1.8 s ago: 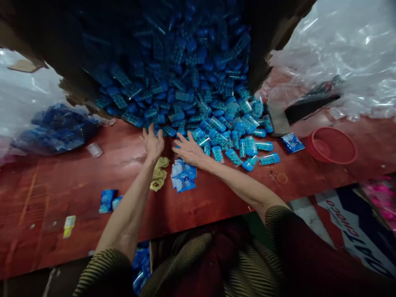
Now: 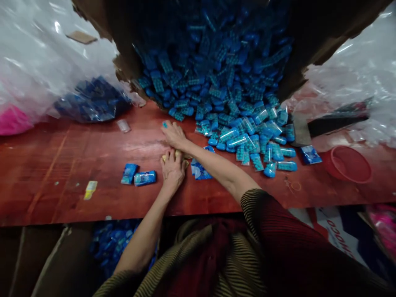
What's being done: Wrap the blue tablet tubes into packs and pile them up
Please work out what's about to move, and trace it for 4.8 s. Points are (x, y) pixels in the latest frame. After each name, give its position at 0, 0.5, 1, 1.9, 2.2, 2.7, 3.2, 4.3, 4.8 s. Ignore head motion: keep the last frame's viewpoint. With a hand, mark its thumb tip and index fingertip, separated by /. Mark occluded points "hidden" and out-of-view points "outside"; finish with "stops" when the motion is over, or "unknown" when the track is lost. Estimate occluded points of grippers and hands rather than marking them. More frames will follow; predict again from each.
blue tablet tube: (166, 126) (215, 153) (220, 156) (220, 156) (220, 156) (220, 156) (216, 154) (232, 189) (223, 190)
blue printed wrapper: hidden hidden (199, 172) (207, 178) (207, 177) (208, 179) (200, 177) (208, 185) (208, 185)
right hand: (166, 136)/(162, 133) (221, 156)/(216, 152) (207, 174)/(204, 173) (209, 174)/(211, 180) (211, 172)/(214, 180) (213, 165)/(213, 173) (216, 156)/(216, 151) (229, 190)/(225, 181) (220, 195)/(216, 185)

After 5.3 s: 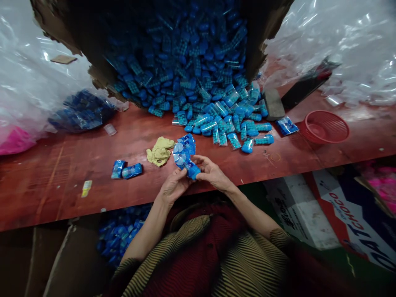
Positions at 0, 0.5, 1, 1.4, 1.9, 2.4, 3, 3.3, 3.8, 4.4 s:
blue tablet tube: (192, 169) (194, 171) (194, 170) (193, 171) (193, 172) (194, 171) (190, 168) (190, 170) (186, 169) (98, 187)
blue printed wrapper: (188, 166) (191, 166) (191, 168) (190, 169) (190, 170) (191, 170) (188, 167) (189, 169) (185, 168) (98, 187)
left hand: (189, 167)/(191, 162) (192, 173)/(196, 162) (194, 171)/(195, 165) (195, 172)/(196, 167) (196, 172)/(198, 166) (196, 172)/(198, 166) (195, 168)/(199, 164) (195, 172)/(198, 167) (193, 171)/(196, 167) (137, 167)/(118, 159)
right hand: (194, 177)/(191, 157) (199, 184)/(188, 156) (198, 181)/(188, 156) (199, 182)/(188, 155) (199, 181)/(187, 160) (199, 179)/(190, 157) (195, 179)/(191, 158) (197, 179)/(190, 160) (195, 173)/(189, 162) (160, 157)/(161, 146)

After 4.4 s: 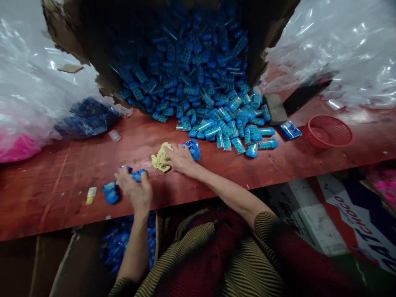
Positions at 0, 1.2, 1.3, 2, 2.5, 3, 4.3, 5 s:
yellow cloth: (162, 158) (167, 150) stops
blue tablet tube: hidden (227, 142) (227, 142) (227, 142) (227, 142) (228, 142) (212, 160) (213, 161)
blue printed wrapper: hidden (186, 162) (186, 162) (191, 165) (192, 163) (194, 163) stops
left hand: (143, 173)/(125, 166) (175, 165)/(165, 156) (176, 165)/(168, 157) (190, 161)/(188, 161) (194, 159)/(191, 160) (192, 160)/(191, 166) (193, 166)/(192, 170) (192, 167)/(191, 168)
right hand: (166, 163)/(166, 152) (191, 156)/(189, 157) (191, 157)/(189, 158) (192, 159)/(192, 162) (195, 156)/(197, 164) (213, 140)/(216, 135) (213, 156)/(211, 149) (215, 159)/(218, 152)

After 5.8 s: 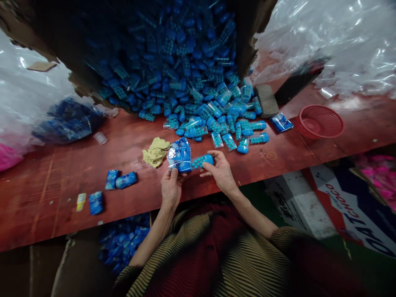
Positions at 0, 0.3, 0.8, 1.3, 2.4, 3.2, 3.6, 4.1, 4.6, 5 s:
blue tablet tube: (202, 162) (200, 163) (194, 167) (190, 169) (153, 169) (124, 170) stops
blue printed wrapper: (184, 166) (181, 166) (184, 167) (186, 167) (153, 169) (124, 170) stops
blue printed wrapper: hidden hidden hidden hidden hidden hidden (176, 161) (174, 164) (176, 165) (169, 172)
left hand: (178, 168)/(177, 169) (175, 167)/(176, 168) (180, 162)/(180, 162) (188, 165)/(187, 163) (140, 167)/(152, 163) (162, 161)/(157, 154) (164, 165)/(159, 159) (176, 164)/(175, 163) (181, 165)/(179, 163) (174, 171)/(171, 173)
right hand: (203, 163)/(209, 153) (200, 164)/(207, 155) (193, 172)/(199, 161) (193, 176)/(193, 162) (193, 174)/(189, 157) (172, 160)/(170, 153) (179, 157)/(180, 158) (180, 162)/(180, 160) (182, 158)/(185, 165) (181, 157)/(183, 161)

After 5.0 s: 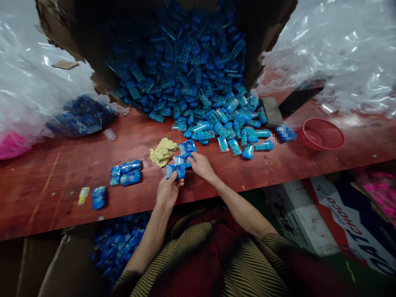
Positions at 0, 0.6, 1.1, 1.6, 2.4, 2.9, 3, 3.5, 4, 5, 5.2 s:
blue tablet tube: (235, 147) (235, 147) (235, 147) (227, 148) (198, 166) (192, 148) (191, 149) (194, 149) (200, 172) (193, 178) (194, 179)
blue printed wrapper: (176, 171) (187, 166) (193, 165) (191, 172) (194, 173) (190, 170) (189, 169) (182, 167) (183, 167) (182, 170) (185, 173)
left hand: (180, 170)/(177, 172) (191, 165)/(186, 166) (196, 167)/(193, 165) (187, 169)/(187, 176) (189, 172)/(192, 177) (183, 171)/(187, 176) (181, 172)/(186, 176) (176, 173)/(182, 177) (177, 173)/(183, 177) (188, 170)/(188, 170) (190, 175)/(192, 169)
right hand: (188, 158)/(189, 162) (192, 162)/(194, 170) (197, 161)/(202, 171) (226, 154)/(226, 142) (206, 164)/(205, 155) (196, 151)/(195, 144) (190, 154)/(190, 143) (198, 149)/(195, 145) (203, 171)/(197, 166) (195, 184)/(190, 175) (199, 186)/(194, 164)

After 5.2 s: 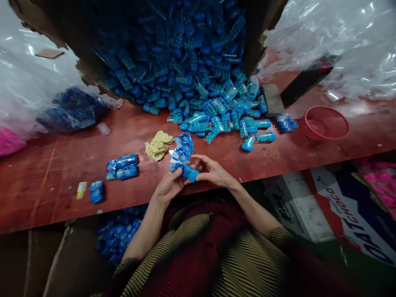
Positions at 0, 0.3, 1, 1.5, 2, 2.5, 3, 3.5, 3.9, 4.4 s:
blue tablet tube: (189, 172) (189, 172) (189, 171) (187, 170) (126, 172) (147, 176) stops
blue printed wrapper: (180, 167) (182, 163) (186, 168) (185, 168) (126, 172) (147, 176) stops
blue printed wrapper: hidden hidden hidden hidden hidden (179, 157) (183, 161) (187, 164) (190, 164) (186, 165)
left hand: (185, 168)/(188, 163) (190, 168)/(192, 163) (190, 166)/(194, 166) (188, 168)/(192, 164) (116, 174)/(136, 159) (176, 163)/(175, 164) (183, 161)/(181, 159) (187, 159)/(185, 160) (188, 161)/(187, 161) (182, 161)/(184, 167)
right hand: (194, 179)/(189, 157) (194, 186)/(185, 157) (192, 178)/(185, 161) (191, 175)/(185, 161) (186, 165)/(183, 157) (186, 154)/(186, 156) (186, 161)/(185, 155) (188, 158)/(189, 162) (190, 154)/(195, 164) (210, 143)/(209, 143)

